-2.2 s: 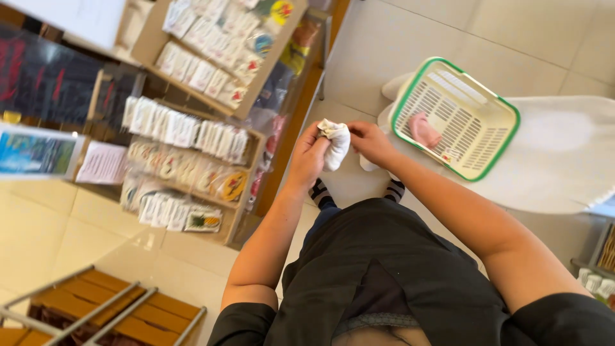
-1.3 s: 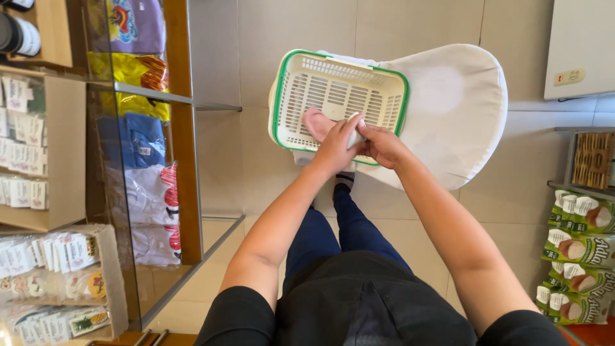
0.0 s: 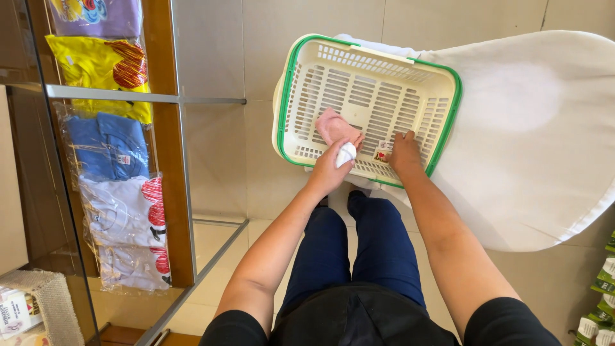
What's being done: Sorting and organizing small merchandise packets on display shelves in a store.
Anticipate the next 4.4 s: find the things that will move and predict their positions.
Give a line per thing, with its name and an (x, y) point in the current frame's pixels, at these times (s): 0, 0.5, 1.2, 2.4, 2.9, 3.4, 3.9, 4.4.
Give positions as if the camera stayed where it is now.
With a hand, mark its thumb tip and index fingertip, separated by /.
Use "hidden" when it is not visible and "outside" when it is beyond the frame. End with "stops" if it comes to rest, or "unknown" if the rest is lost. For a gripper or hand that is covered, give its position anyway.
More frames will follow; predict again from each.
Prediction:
crumpled white cloth: (346, 153) (344, 153) (318, 160) outside outside outside outside outside
red-heart souvenir packet with white label: (383, 152) (385, 149) (372, 135) (90, 292) (22, 308) outside outside outside
left hand: (353, 164)/(348, 140) (352, 164)/(347, 139) (327, 163)/(326, 140) outside outside outside outside outside
right hand: (386, 157)/(399, 141) (385, 157)/(394, 141) (380, 134)/(381, 125) (95, 293)/(101, 279) (33, 310)/(36, 301) outside outside outside

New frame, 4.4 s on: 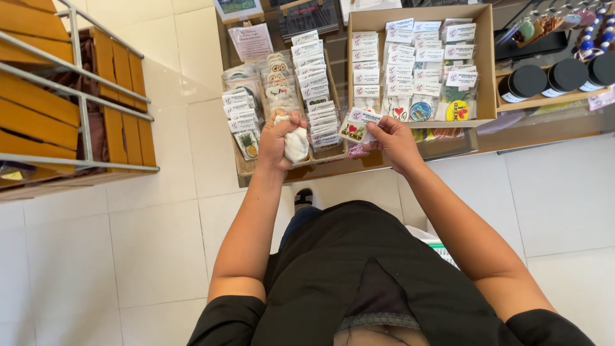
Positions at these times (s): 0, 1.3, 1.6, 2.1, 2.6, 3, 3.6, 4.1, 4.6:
crumpled white cloth: (294, 140) hidden (297, 128) (272, 125) (271, 130) (280, 130) (281, 134) (281, 138) (277, 144)
red-heart souvenir packet with white label: (358, 126) (335, 122) (337, 123) (337, 118) (338, 116) (351, 130) (346, 137) (342, 142) (343, 135)
red-heart souvenir packet with white label: hidden hidden hidden (300, 106) (299, 103) (309, 106) (312, 116) (313, 122) (310, 127)
left hand: (298, 124)/(283, 121) (309, 134)/(309, 134) (304, 127)/(306, 127) (284, 106)/(289, 106) (285, 106)/(287, 106) (295, 107)/(296, 106) (298, 110)/(301, 110) (300, 116)/(303, 117) (296, 122)/(301, 123)
right hand: (368, 124)/(367, 123) (342, 121)/(344, 116) (347, 121)/(348, 117) (347, 118)/(348, 114) (350, 115)/(351, 112) (360, 127)/(361, 123) (359, 131)/(359, 130) (352, 135)/(353, 134) (354, 130)/(353, 129)

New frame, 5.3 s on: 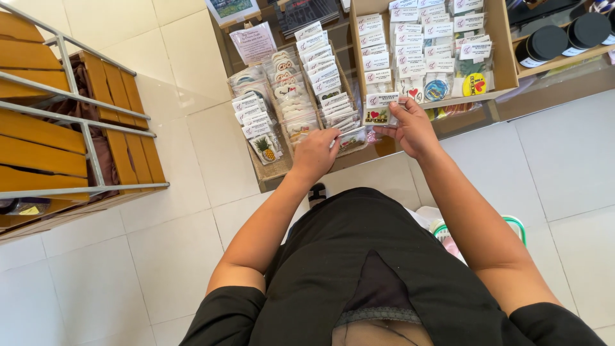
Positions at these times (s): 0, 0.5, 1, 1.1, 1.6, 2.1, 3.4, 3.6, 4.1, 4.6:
red-heart souvenir packet with white label: (381, 110) (376, 113) (325, 109) (314, 106) (290, 111) (289, 108) (311, 107) (320, 106) stops
left hand: (337, 141)/(338, 136) (334, 142)/(334, 138) (324, 101)/(327, 99) (312, 99)/(316, 99) (303, 107)/(306, 109) (308, 107)/(311, 109) (314, 109)/(316, 108) (318, 113)/(318, 111) (323, 117)/(322, 115) (322, 117)/(320, 117)
right hand: (395, 102)/(392, 99) (392, 105)/(390, 102) (347, 96)/(349, 96) (344, 101)/(343, 95) (342, 121)/(340, 120) (342, 127)/(340, 127) (339, 120)/(342, 117) (341, 124)/(346, 126) (343, 115)/(343, 117) (340, 142)/(336, 115)

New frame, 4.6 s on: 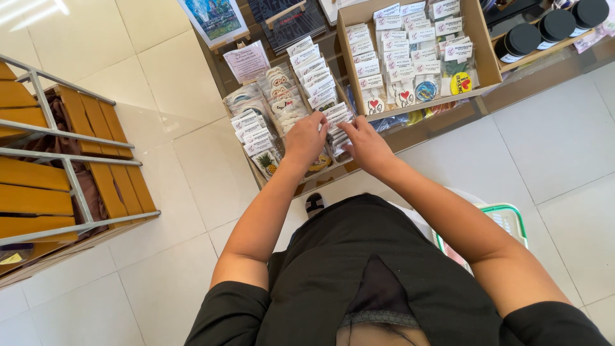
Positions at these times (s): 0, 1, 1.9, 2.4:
left hand: (326, 127)/(323, 126) (317, 110)/(316, 110) (315, 106)/(313, 101) (318, 111)/(317, 104)
right hand: (345, 149)/(339, 123) (350, 125)/(339, 118) (350, 118)/(340, 111) (344, 116)/(340, 114)

